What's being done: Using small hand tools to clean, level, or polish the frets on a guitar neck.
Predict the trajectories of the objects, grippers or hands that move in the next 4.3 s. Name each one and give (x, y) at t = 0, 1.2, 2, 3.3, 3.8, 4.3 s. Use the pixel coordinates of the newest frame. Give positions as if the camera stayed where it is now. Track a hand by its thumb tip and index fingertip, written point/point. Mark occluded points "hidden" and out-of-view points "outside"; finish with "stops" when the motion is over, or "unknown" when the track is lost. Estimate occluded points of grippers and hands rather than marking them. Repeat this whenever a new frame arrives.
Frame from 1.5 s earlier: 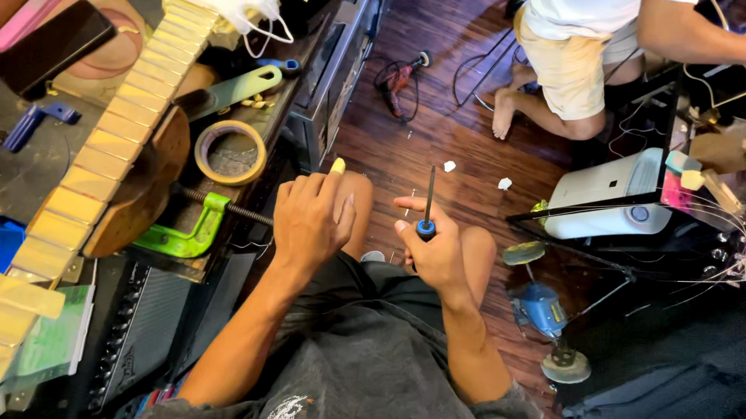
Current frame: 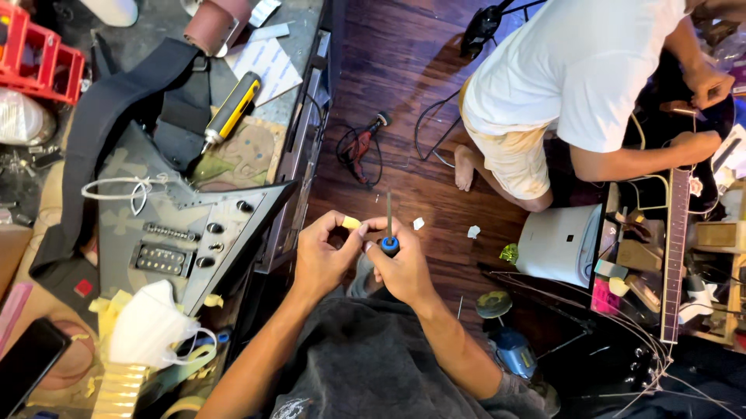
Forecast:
blue-handled needle file: (389, 236) (425, 281) (456, 291) (578, 307) (597, 304) (635, 302)
left hand: (365, 228)/(358, 233) (401, 269)/(398, 280) (439, 296)/(440, 299) (571, 315)/(566, 321) (586, 310)/(581, 316) (624, 306)/(617, 312)
right hand: (369, 245)/(362, 228) (409, 290)/(401, 276) (451, 307)/(442, 296) (567, 318)/(555, 306) (589, 319)/(573, 308) (623, 314)/(608, 302)

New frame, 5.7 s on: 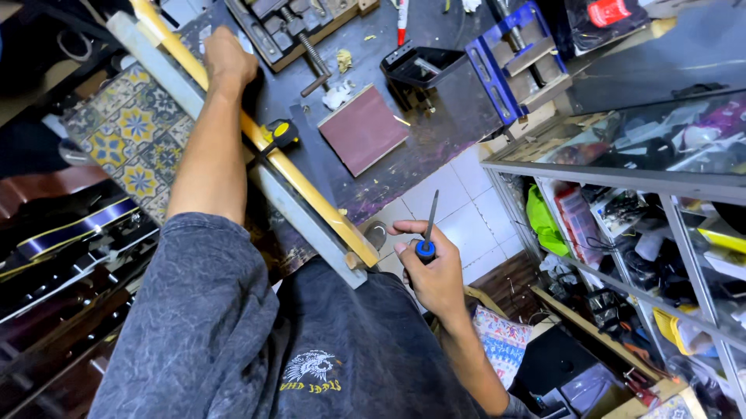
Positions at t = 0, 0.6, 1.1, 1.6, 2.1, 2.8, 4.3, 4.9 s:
blue-handled needle file: (427, 242) (426, 319) (454, 353) (452, 354) (484, 403) outside outside outside
flat steel cutter blade: hidden hidden hidden hidden (450, 203) outside outside outside
left hand: (246, 56)/(237, 44) (348, 115)/(347, 125) (371, 116)/(364, 120) (367, 124)/(362, 134) (441, 203)/(440, 190) outside outside outside
right hand: (400, 242)/(396, 228) (400, 317)/(397, 301) (433, 356)/(427, 343) (431, 354)/(426, 343) (463, 398)/(458, 386) outside outside outside

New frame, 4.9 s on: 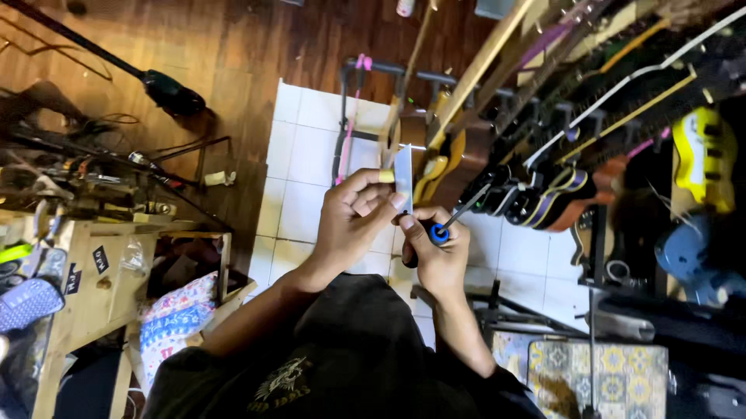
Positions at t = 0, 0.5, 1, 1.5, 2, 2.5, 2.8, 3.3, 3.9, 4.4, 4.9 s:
blue-handled needle file: (445, 227) (444, 263) (418, 229) (308, 241) (295, 265) (378, 257) (370, 283) (269, 294) (184, 270) hidden hidden
flat steel cutter blade: (403, 180) (397, 218) (350, 250) (308, 223) (289, 230) (373, 228) (369, 257) (265, 269) (218, 203) hidden outside
black and yellow needle-nose pliers: hidden (244, 92) (244, 92) (244, 92) (244, 92) (244, 92) (244, 92) (221, 79) (385, 140) hidden outside
left hand: (402, 199)/(398, 182) (399, 235)/(399, 241) (363, 254)/(361, 255) (312, 223)/(319, 236) (293, 225)/(299, 237) (373, 222)/(381, 241) (369, 255)/(375, 266) (267, 264)/(273, 270) (213, 222)/(221, 229) unknown
right hand: (405, 217)/(403, 223) (401, 254)/(403, 256) (408, 248)/(412, 208) (319, 275)/(324, 239) (332, 269)/(321, 244) (412, 200)/(397, 183) (320, 117)/(310, 102) (262, 87)/(259, 68) (393, 108)/(385, 112) outside outside

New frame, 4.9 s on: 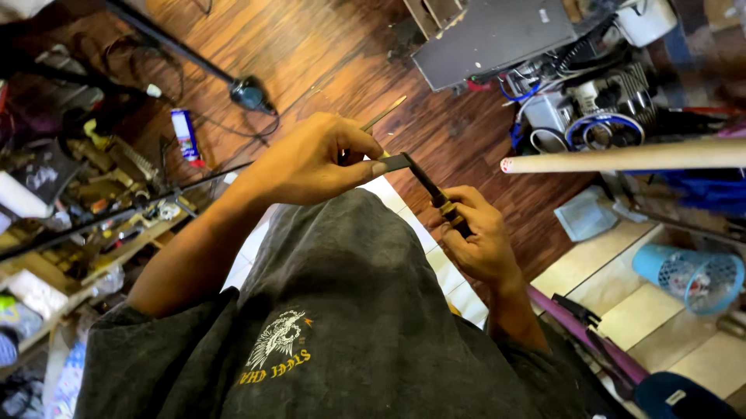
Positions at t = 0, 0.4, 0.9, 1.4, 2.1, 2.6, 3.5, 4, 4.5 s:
blue-handled needle file: (359, 135) (460, 139) (568, 174) (645, 210) (634, 256) (614, 280) (626, 290) (630, 301) (621, 270)
flat steel cutter blade: (392, 163) (480, 173) (578, 208) (647, 238) (618, 274) (619, 288) (621, 312) (623, 322) (620, 290)
black and yellow needle-nose pliers: (444, 204) (533, 222) (619, 256) (678, 290) (633, 316) (615, 345) (635, 363) (630, 366) (600, 377)
left hand: (384, 167)/(389, 173) (469, 174)/(470, 181) (563, 203)/(565, 213) (640, 236)/(632, 241) (614, 273)/(602, 268) (595, 292)/(591, 289) (614, 308)/(606, 309) (616, 318)/(609, 317) (618, 289)/(609, 286)
right hand: (444, 227)/(433, 221) (509, 250)/(492, 244) (568, 283)/(560, 273) (609, 311)/(605, 306) (588, 315)/(591, 320) (582, 342)/(577, 351) (582, 364)/(589, 360) (579, 369)/(589, 361) (556, 376)/(557, 369)

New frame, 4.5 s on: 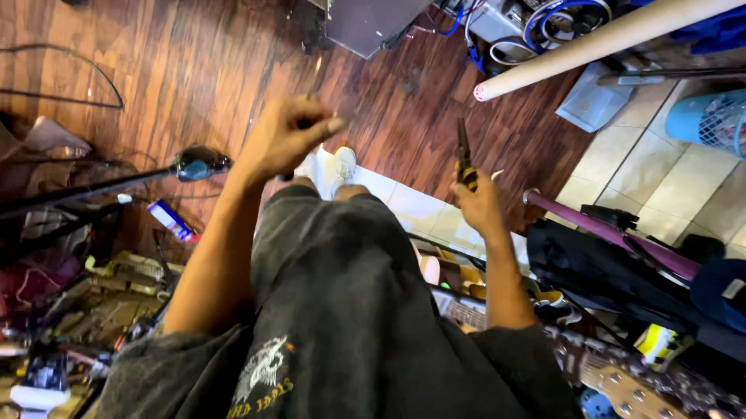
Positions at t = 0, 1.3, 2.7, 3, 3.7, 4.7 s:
blue-handled needle file: (307, 111) (473, 145) (511, 191) (497, 212) (704, 79) outside
flat steel cutter blade: (342, 121) (501, 170) (539, 199) (528, 212) (742, 122) outside
black and yellow needle-nose pliers: (466, 169) (481, 93) (501, 165) outside (660, 174) (663, 183)
left hand: (337, 126)/(330, 138) (505, 180)/(496, 190) (548, 201)/(536, 219) (531, 219)/(521, 238) (744, 124)/(726, 118) outside
right hand: (458, 189)/(454, 176) (469, 101)/(493, 87) (484, 160)/(493, 159) outside (643, 162)/(624, 178) (646, 194)/(660, 172)

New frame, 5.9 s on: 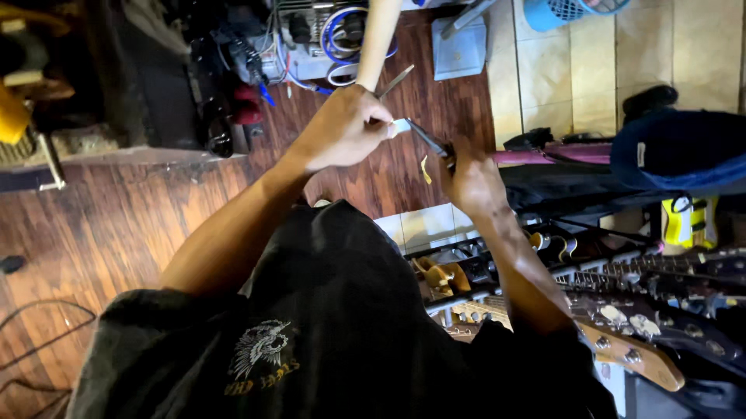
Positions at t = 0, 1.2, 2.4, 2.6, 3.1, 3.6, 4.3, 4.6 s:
blue-handled needle file: (381, 95) (342, 70) (307, 127) (256, 157) (152, 163) (32, 170) outside outside
flat steel cutter blade: (400, 126) (375, 91) (331, 159) (296, 170) (166, 200) (81, 185) (4, 202) outside
black and yellow needle-nose pliers: (443, 151) (472, 107) (568, 151) (508, 177) (332, 252) (273, 272) (239, 249) (225, 247)
left hand: (393, 129)/(373, 145) (372, 93)/(343, 110) (323, 162)/(312, 169) (281, 168)/(279, 174) (167, 207)/(171, 210) (76, 198)/(75, 212) outside/(0, 228) outside
right hand: (439, 163)/(446, 149) (466, 113)/(475, 112) (552, 167)/(570, 167) (498, 195)/(516, 170) (328, 264)/(330, 267) (260, 284)/(276, 284) (232, 244)/(235, 241) (220, 229)/(226, 219)

